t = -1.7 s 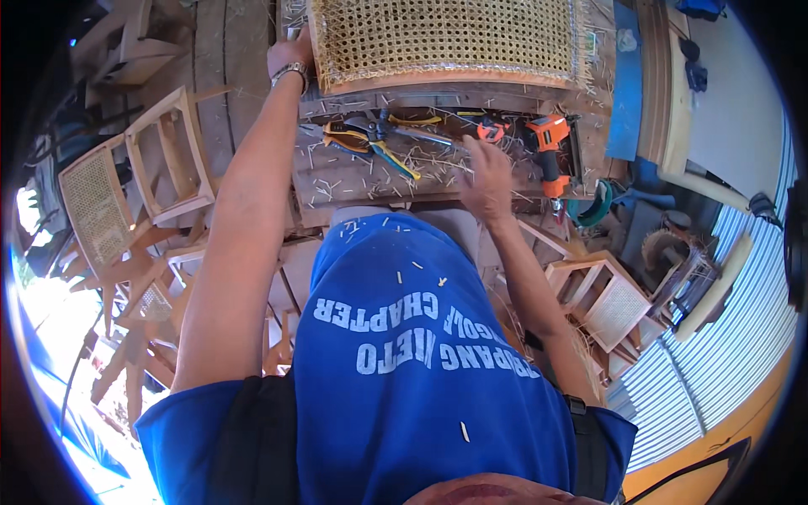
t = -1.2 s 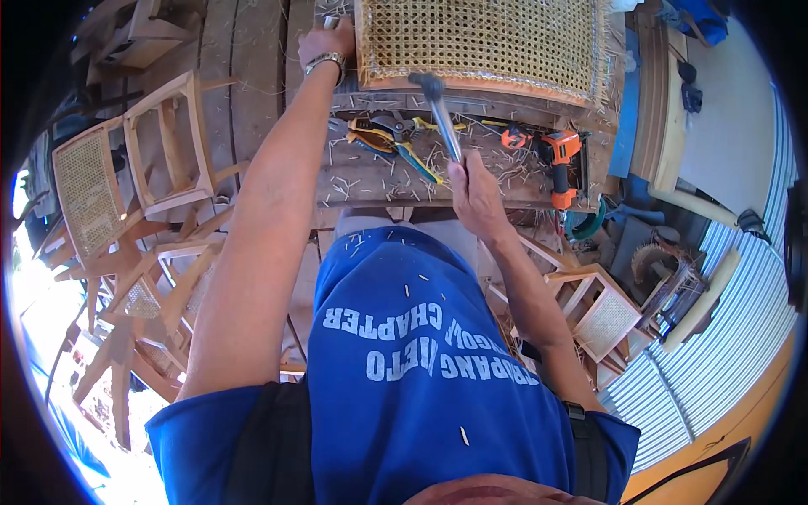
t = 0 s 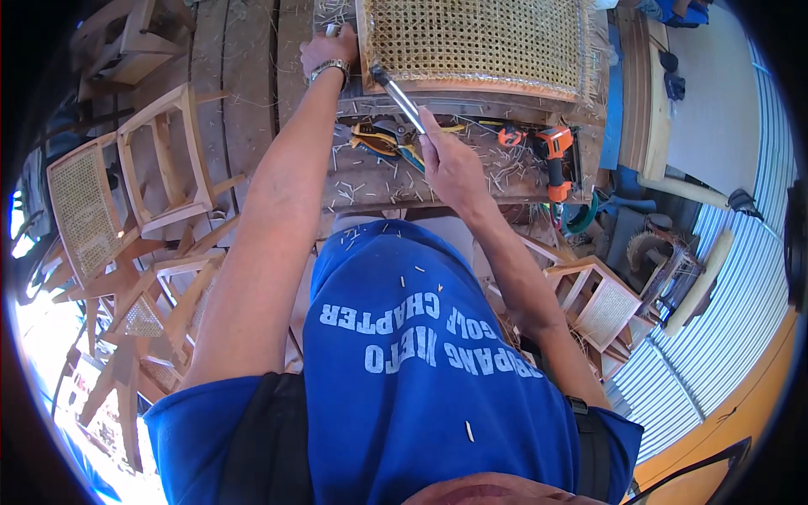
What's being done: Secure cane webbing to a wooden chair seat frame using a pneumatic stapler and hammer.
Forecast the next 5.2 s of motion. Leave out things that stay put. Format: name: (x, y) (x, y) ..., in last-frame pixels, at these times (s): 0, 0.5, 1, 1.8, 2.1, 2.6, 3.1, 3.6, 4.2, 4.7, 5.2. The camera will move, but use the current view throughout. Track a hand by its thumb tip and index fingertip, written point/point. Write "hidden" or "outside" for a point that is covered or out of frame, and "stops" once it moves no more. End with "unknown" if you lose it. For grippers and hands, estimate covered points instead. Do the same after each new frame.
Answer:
orange pneumatic stapler: (558, 158) (558, 158) (561, 152) (625, 171) (591, 142) (476, 71) (426, 83) (408, 84) (572, 167) (558, 157) (558, 162)
steel-shafted claw hammer: (404, 106) (427, 123) (469, 170) (469, 170) (469, 170) (469, 170) (469, 170) (469, 170) (469, 170) (469, 170) (458, 163)
left hand: (345, 28)/(323, 37) (344, 26)/(319, 38) (328, 38)/(318, 53) (343, 30)/(316, 47) (346, 30)/(320, 45) (354, 29)/(330, 44) (351, 30)/(329, 43) (350, 29)/(328, 43) (345, 30)/(322, 40) (331, 28)/(306, 47) (343, 24)/(317, 43)
right hand: (433, 140)/(430, 109) (448, 162)/(448, 137) (522, 172)/(544, 156) (624, 185)/(629, 172) unknown

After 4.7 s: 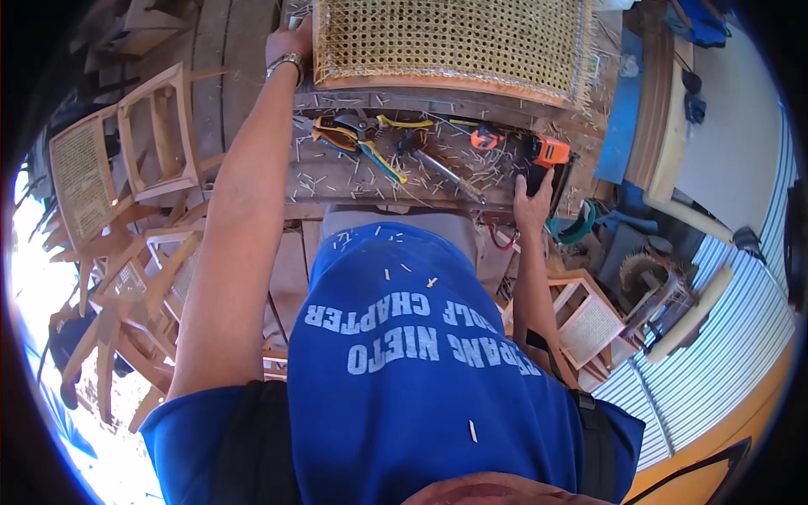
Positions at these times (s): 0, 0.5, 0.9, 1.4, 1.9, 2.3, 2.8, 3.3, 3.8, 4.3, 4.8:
orange pneumatic stapler: (545, 165) (545, 171) (545, 171) (545, 171) (545, 171) (545, 171) (545, 171) (545, 171) (545, 171) (541, 169) (614, 188)
steel-shafted claw hammer: (441, 170) (432, 161) (384, 98) (363, 97) (365, 96) (393, 106) (411, 45) (387, 19) (421, 162) stops
left hand: (312, 15)/(291, 32) (322, 11)/(300, 28) (322, 13)/(301, 25) (321, 16)/(305, 24) (326, 14)/(306, 25) (320, 19)/(303, 33) (316, 23)/(299, 35) stops
right hand: (521, 177)/(556, 169) (439, 178)/(450, 168) (389, 125)/(397, 126) (368, 108)/(377, 109) (371, 111)/(381, 111) (389, 127)/(397, 130) (408, 69)/(413, 70) (397, 40)/(398, 34) (437, 178)/(436, 162) (526, 171)/(550, 172) (602, 185)/(610, 180)

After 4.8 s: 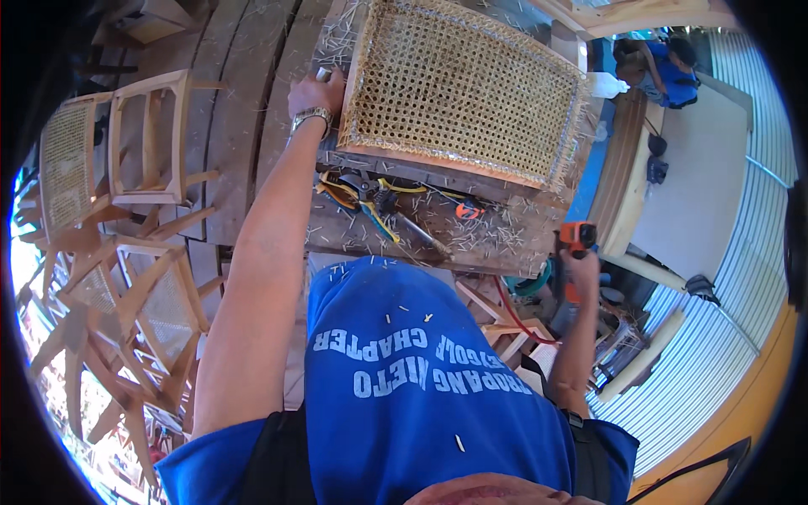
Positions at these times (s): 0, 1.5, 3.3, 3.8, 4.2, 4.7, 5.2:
orange pneumatic stapler: (574, 252) (425, 51) (443, 24) (434, 8) (427, 6) (529, 58) (480, 45)
right hand: (564, 250)/(572, 245) (434, 83)/(438, 70) (451, 48)/(456, 37) (442, 30)/(445, 17) (434, 30)/(436, 17) (519, 81)/(522, 61) (482, 81)/(491, 69)

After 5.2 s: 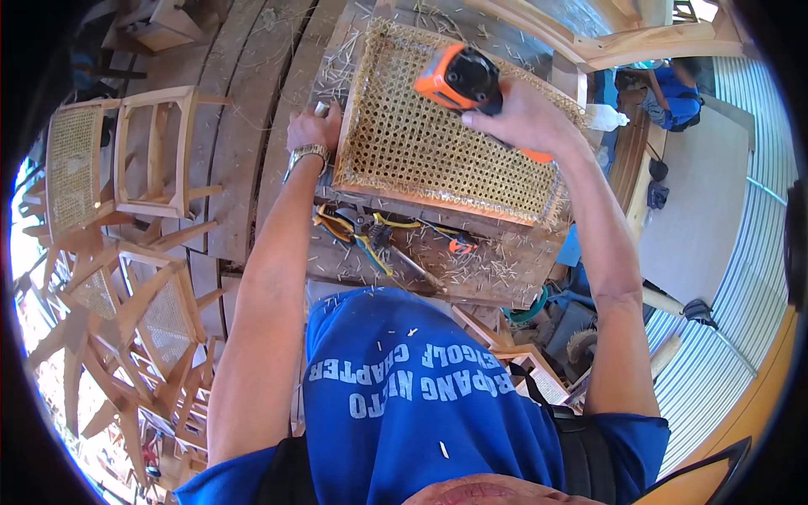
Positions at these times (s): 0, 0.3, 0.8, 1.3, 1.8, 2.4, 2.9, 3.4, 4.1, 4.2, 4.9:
orange pneumatic stapler: (471, 91) (576, 207) (560, 284) (522, 264) stops
steel-shafted claw hammer: (408, 259) (408, 259) (408, 259) (408, 259) (408, 259) (409, 262) (447, 256) (410, 90) (404, 74) (416, 69) (397, 81)
left hand: (334, 104)/(314, 110) (334, 110)/(315, 118) (301, 100)/(291, 110) (316, 102)/(296, 112) (328, 106)/(305, 115) (334, 97)/(309, 108) (339, 101)/(313, 105) (339, 103)/(317, 108) stops
right hand: (472, 126)/(483, 111) (570, 231)/(577, 210) (551, 290)/(569, 271) (511, 280)/(532, 259) (513, 280)/(532, 257) (418, 282)/(428, 265) (443, 283)/(446, 286) (415, 131)/(427, 108) (412, 115)/(415, 88) (413, 116)/(417, 89) (410, 117)/(412, 98)

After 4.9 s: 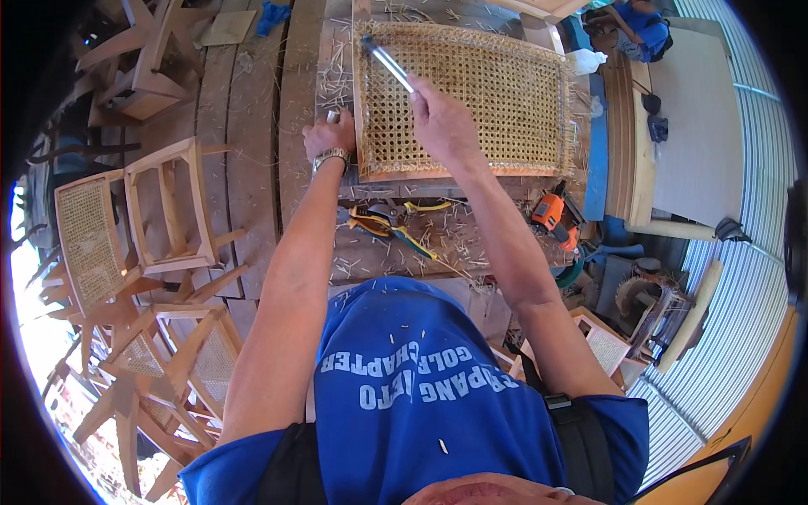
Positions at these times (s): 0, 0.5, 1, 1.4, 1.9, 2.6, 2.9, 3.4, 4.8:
steel-shafted claw hammer: (395, 71) (394, 78) (393, 102) (402, 110) (402, 117) (400, 141) (397, 145) (404, 155) (521, 194)
right hand: (415, 99)/(412, 82) (414, 108)/(413, 90) (416, 134)/(413, 114) (419, 151)/(418, 130) (421, 159)/(420, 137) (422, 178)/(420, 157) (419, 180)/(418, 159) (423, 194)/(420, 174) (515, 229)/(513, 221)

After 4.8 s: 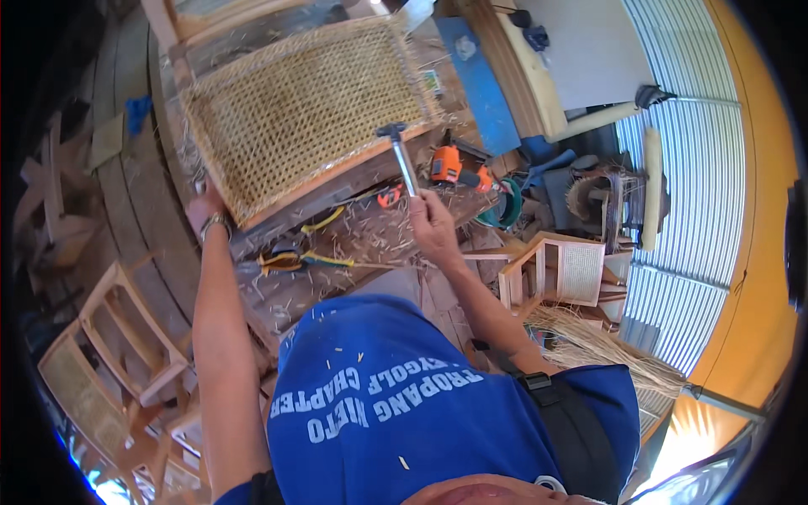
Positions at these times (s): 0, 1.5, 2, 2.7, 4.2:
steel-shafted claw hammer: (404, 164) (417, 57) (422, 62) (427, 78) (436, 88)
left hand: (208, 178)/(200, 200) (172, 226)/(173, 234) (179, 220)/(172, 229) (173, 220)/(170, 227) (171, 221)/(166, 231)
right hand: (409, 201)/(406, 194) (432, 81)/(430, 56) (438, 93)/(436, 66) (448, 105)/(442, 82) (454, 116)/(450, 92)

